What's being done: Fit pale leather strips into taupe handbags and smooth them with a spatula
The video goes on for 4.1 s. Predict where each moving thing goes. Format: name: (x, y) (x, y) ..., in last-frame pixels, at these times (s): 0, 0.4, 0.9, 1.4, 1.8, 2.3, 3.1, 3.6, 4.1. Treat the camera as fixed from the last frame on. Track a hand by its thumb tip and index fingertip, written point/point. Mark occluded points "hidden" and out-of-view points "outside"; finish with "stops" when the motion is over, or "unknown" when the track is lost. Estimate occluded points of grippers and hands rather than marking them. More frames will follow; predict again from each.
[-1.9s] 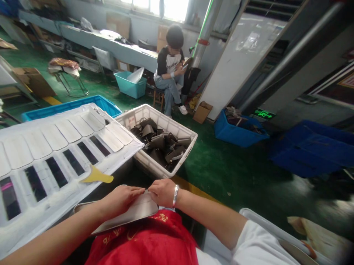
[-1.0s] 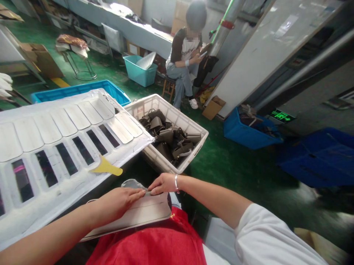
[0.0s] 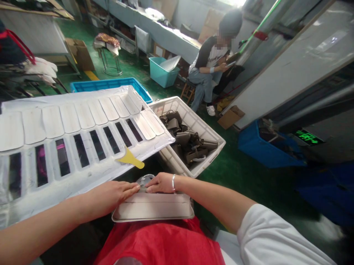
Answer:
left hand: (123, 195)/(141, 190) (117, 200)/(134, 192) (124, 200)/(136, 194) (180, 226)/(178, 226) (182, 224)/(180, 222) (183, 218)/(180, 222) (181, 213)/(177, 218) (170, 212)/(164, 218) (170, 212)/(166, 214)
right hand: (147, 192)/(144, 187) (131, 193)/(131, 188) (164, 193)/(159, 187) (194, 228)/(190, 225) (192, 221)/(193, 225) (188, 214)/(190, 231) (185, 212)/(181, 229) (182, 209)/(179, 223) (175, 210)/(171, 222)

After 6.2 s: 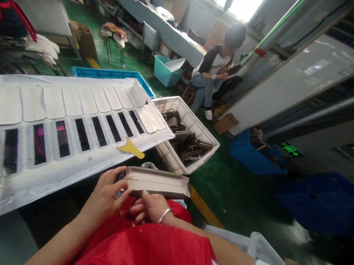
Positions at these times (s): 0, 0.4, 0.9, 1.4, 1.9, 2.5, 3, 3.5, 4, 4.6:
taupe handbag with pale leather strip: (155, 183) (154, 183) (156, 184) (167, 184) (171, 189) (173, 179) (170, 177) (163, 183) (162, 185) (163, 187)
yellow plastic spatula: (131, 148) (131, 148) (131, 148) (133, 150) (182, 153) (194, 189) (189, 184) (188, 183) (188, 186) (190, 191)
left hand: (130, 189)/(126, 190) (127, 187)/(124, 192) (121, 180)/(123, 168) (141, 156)/(146, 154) (195, 169)/(199, 169) (197, 169)/(200, 179) (192, 162)/(195, 180) (186, 170)/(184, 179) (190, 177)/(186, 183) (195, 183)/(193, 187)

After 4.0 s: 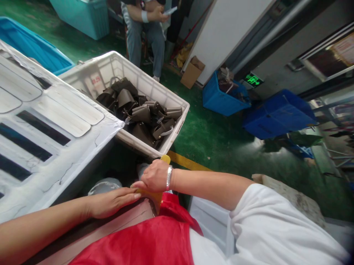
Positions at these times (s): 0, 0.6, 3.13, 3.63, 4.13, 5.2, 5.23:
taupe handbag with pale leather strip: (102, 231) (98, 244) (108, 246) (99, 252) outside outside outside
yellow plastic spatula: (155, 188) (166, 191) hidden hidden (185, 207) (177, 236) (176, 236)
left hand: (141, 195)/(146, 195) (150, 203)/(155, 199) (148, 205)/(151, 201) (151, 204)/(151, 199) (153, 236)/(146, 191) (149, 214)/(155, 193) (150, 214)/(155, 193)
right hand: (133, 186)/(147, 182) (142, 192)/(153, 190) unknown

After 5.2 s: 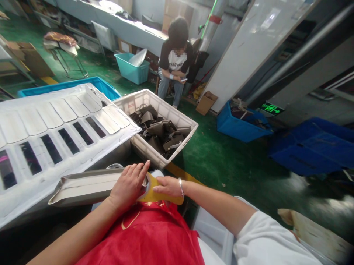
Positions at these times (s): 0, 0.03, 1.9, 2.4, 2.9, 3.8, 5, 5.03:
yellow plastic spatula: (157, 191) (156, 190) hidden hidden (167, 188) (155, 187) (151, 179) (151, 179)
left hand: (142, 182)/(149, 162) (142, 182)/(149, 162) (143, 186)/(146, 166) (146, 183)/(146, 163) (143, 181)/(145, 163) (137, 181)/(147, 165) (142, 191)/(143, 163) (142, 190)/(143, 163)

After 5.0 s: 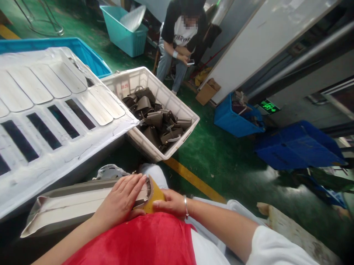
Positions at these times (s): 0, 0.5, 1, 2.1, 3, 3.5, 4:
taupe handbag with pale leather strip: (87, 206) (87, 200) (85, 198) (87, 209) (87, 214) (85, 210) (86, 213)
yellow plastic spatula: (155, 197) (155, 191) (154, 189) (176, 187) (177, 188) (168, 184) (177, 186)
left hand: (145, 209)/(146, 177) (144, 200)/(146, 176) (141, 192)/(147, 175) (143, 208)/(144, 181) (143, 209)/(145, 184) stops
right hand: (155, 206)/(147, 203) (153, 199)/(146, 197) (152, 197)/(146, 195) (166, 185)/(162, 183) (169, 184)/(166, 182) (156, 181)/(153, 181) (171, 180)/(167, 180)

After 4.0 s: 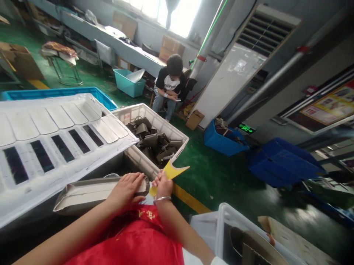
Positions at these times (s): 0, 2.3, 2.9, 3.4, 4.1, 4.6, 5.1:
taupe handbag with pale leather strip: (101, 194) (106, 192) (109, 189) (101, 183) (106, 183) (102, 182) (103, 182)
yellow plastic spatula: (169, 174) (142, 162) (91, 169) (71, 170) (75, 170) (80, 171) (94, 171)
left hand: (142, 195)/(145, 176) outside/(14, 179) (29, 180)/(67, 171) (29, 181)/(68, 174) (62, 185)/(71, 187) (64, 182)/(74, 180) (74, 177)/(85, 171)
right hand: (164, 168)/(161, 172) (137, 155)/(139, 161) (91, 164)/(90, 164) (44, 178)/(62, 173) (36, 188)/(63, 180) (42, 187)/(66, 180) (63, 175)/(83, 176)

